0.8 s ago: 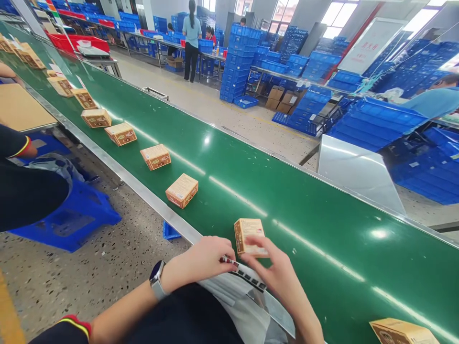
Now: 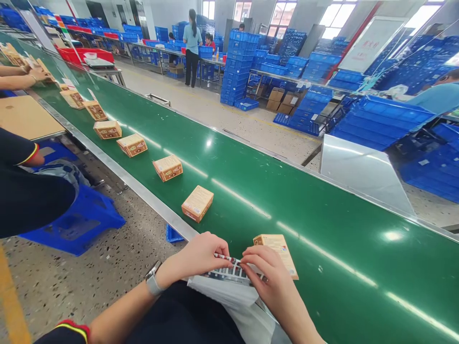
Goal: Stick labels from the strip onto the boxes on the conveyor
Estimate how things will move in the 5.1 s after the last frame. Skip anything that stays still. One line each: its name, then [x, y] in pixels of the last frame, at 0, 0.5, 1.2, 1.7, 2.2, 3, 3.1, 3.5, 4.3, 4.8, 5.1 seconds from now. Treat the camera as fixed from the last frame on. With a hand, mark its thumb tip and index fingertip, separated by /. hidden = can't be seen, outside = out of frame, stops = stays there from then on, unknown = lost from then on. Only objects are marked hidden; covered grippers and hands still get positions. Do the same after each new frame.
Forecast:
white label strip: [231, 270] [208, 253] [222, 275] [230, 288] [243, 273] [238, 283] [239, 283] [234, 279] [236, 310] [230, 295] [234, 307]
tan and brown box: [197, 204] [197, 204] [220, 217] [232, 223] [244, 234] [262, 249] [265, 250] outside stops
tan and brown box: [168, 168] [168, 168] [168, 168] [168, 168] [168, 168] [168, 168] [168, 168] [168, 168] [240, 217] [242, 235] [248, 240]
left hand: [230, 266]/[226, 268] [200, 246]/[197, 250] [211, 269]/[210, 274] [221, 279]/[218, 282] [231, 268]/[229, 270] [226, 269]/[226, 278] [226, 270]/[226, 277] [230, 270]/[230, 278] [226, 293]/[227, 296] [219, 279]/[221, 288] [226, 288]/[226, 295]
right hand: [243, 261]/[238, 266] [232, 211]/[231, 202] [232, 212]/[230, 216] [241, 219]/[249, 222] [255, 238]/[256, 231] [269, 255]/[271, 239] [272, 259]/[276, 244] [252, 272]/[244, 258] [242, 212]/[255, 196] [254, 229]/[249, 232] [260, 236]/[257, 241]

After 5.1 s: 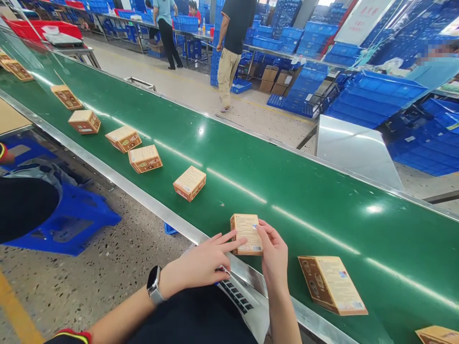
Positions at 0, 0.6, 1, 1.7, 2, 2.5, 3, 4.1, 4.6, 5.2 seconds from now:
white label strip: [235, 294] [247, 303] [258, 284] [239, 271] [236, 267] [243, 291] [240, 290] [266, 294] [247, 269] [248, 287]
tan and brown box: [247, 234] [263, 244] outside stops
tan and brown box: [189, 183] [189, 183] [189, 183] [189, 183] [189, 183] [240, 216] [249, 228] outside stops
left hand: [227, 277]/[227, 284] [242, 285]/[237, 291] [245, 271]/[247, 275] [235, 261]/[231, 273] [232, 257]/[229, 267] [227, 273]/[227, 278] [230, 275]/[227, 281] [251, 284]/[252, 288] [244, 256]/[234, 265] [235, 265]/[232, 271]
right hand: [258, 225]/[255, 230] [272, 233]/[284, 234] [273, 254]/[270, 248] [253, 260]/[246, 262] [250, 266]/[245, 271] [238, 210]/[247, 186] [262, 223]/[256, 225] [298, 246]/[296, 242] [258, 263]/[252, 254] [268, 222]/[271, 213]

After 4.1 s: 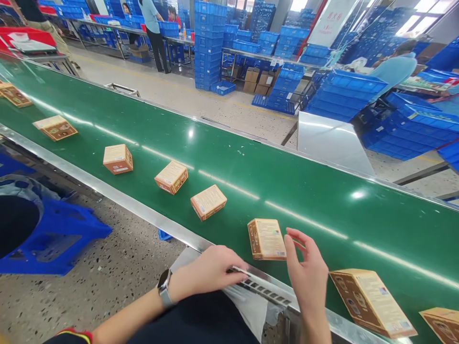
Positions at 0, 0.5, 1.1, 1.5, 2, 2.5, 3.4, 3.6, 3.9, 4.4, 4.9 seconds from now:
white label strip: [260, 286] [239, 263] [242, 281] [238, 280] [244, 289] [259, 293] [242, 262] [249, 263] [256, 274] [261, 285] [269, 291]
tan and brown box: [208, 202] [208, 202] [208, 202] [240, 212] [252, 217] [263, 223] [291, 238] stops
tan and brown box: [171, 177] [171, 177] [171, 177] [171, 177] [171, 177] [171, 177] [171, 177] [171, 177] [258, 216] [272, 217] [283, 222]
left hand: [245, 278]/[246, 282] [236, 251]/[227, 262] [228, 262]/[226, 268] [231, 263]/[228, 265] [241, 270]/[236, 271] [253, 277]/[250, 283] [240, 247]/[225, 259] [237, 244]/[222, 256] [243, 250]/[240, 259] [253, 256]/[252, 264] [266, 262]/[264, 273]
right hand: [285, 235]/[284, 232] [249, 256]/[243, 249] [257, 217]/[260, 208] [255, 203]/[253, 202] [262, 211]/[260, 215] [283, 214]/[290, 214] [250, 257]/[243, 258] [261, 238]/[258, 240] [274, 207]/[270, 207] [280, 214]/[278, 218] [293, 215]/[303, 219]

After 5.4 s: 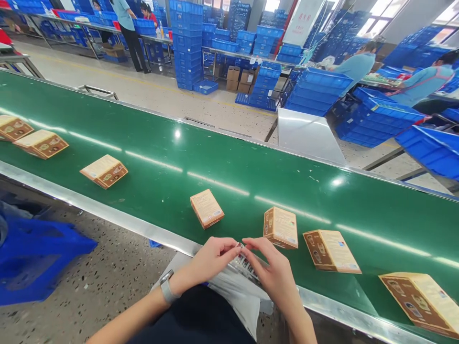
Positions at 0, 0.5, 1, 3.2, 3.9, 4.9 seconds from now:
white label strip: [244, 263] [237, 256] [239, 273] [226, 235] [220, 248] [223, 254]
tan and brown box: [207, 208] [207, 208] [232, 219] [354, 273] stops
left hand: [242, 247]/[231, 262] [233, 250]/[232, 258] [229, 253]/[228, 260] [228, 234]/[229, 235] [216, 245]/[220, 248] [218, 248]/[219, 256]
right hand: [247, 250]/[242, 245] [245, 244]/[242, 247] [239, 205]/[239, 208] [236, 237]/[232, 239] [228, 243]/[228, 248] [233, 247]/[227, 247]

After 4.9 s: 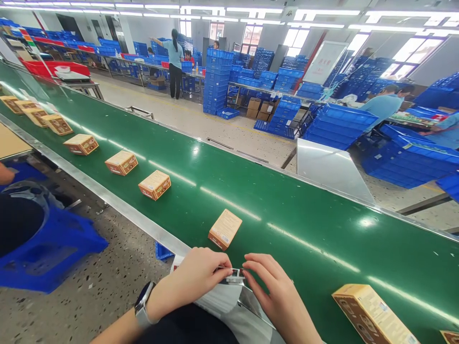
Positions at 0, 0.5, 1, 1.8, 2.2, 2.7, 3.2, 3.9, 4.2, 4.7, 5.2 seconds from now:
white label strip: [234, 277] [225, 284] [228, 291] [248, 308] [251, 291] [236, 279] [226, 290] [226, 293] [232, 302] [244, 317] [241, 285]
tan and brown box: [225, 229] [225, 229] [237, 246] [255, 256] [317, 303] stops
tan and brown box: [154, 184] [154, 184] [154, 184] [154, 184] [154, 184] [154, 184] [154, 184] [219, 238] [225, 242] [239, 249] [331, 312]
left hand: [229, 269]/[229, 278] [223, 280]/[225, 286] [225, 288]/[225, 293] [248, 301]/[241, 310] [246, 288]/[246, 293] [230, 278]/[227, 284] [216, 291]/[215, 293] [217, 293]/[214, 303] [224, 302]/[218, 310] [235, 312]/[229, 321] [237, 287]/[236, 291]
right hand: [245, 271]/[238, 270] [250, 235]/[255, 221] [253, 234]/[247, 237] [265, 246]/[270, 251] [265, 273]/[264, 264] [250, 275]/[242, 275] [229, 220]/[238, 203] [238, 232]/[235, 236] [242, 234]/[241, 240] [253, 242]/[257, 243] [245, 286]/[242, 273]

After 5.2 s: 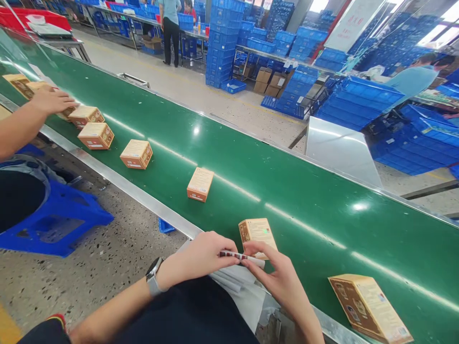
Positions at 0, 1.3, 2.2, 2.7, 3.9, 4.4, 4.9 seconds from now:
white label strip: [240, 258] [228, 259] [240, 283] [249, 272] [227, 250] [222, 255] [230, 263]
tan and brown box: [200, 183] [225, 216] [244, 227] [295, 264] stops
tan and brown box: [136, 154] [136, 154] [136, 154] [136, 154] [136, 154] [219, 202] [228, 206]
left hand: [236, 260]/[236, 263] [219, 257]/[218, 263] [233, 273]/[227, 281] [241, 267]/[239, 273] [222, 246]/[221, 253] [210, 245]/[209, 251] [219, 254]/[217, 261]
right hand: [245, 259]/[242, 248] [229, 213]/[235, 187] [257, 223]/[257, 228] [282, 230]/[284, 228] [240, 252]/[237, 259] [232, 196]/[229, 197] [240, 202]/[240, 206]

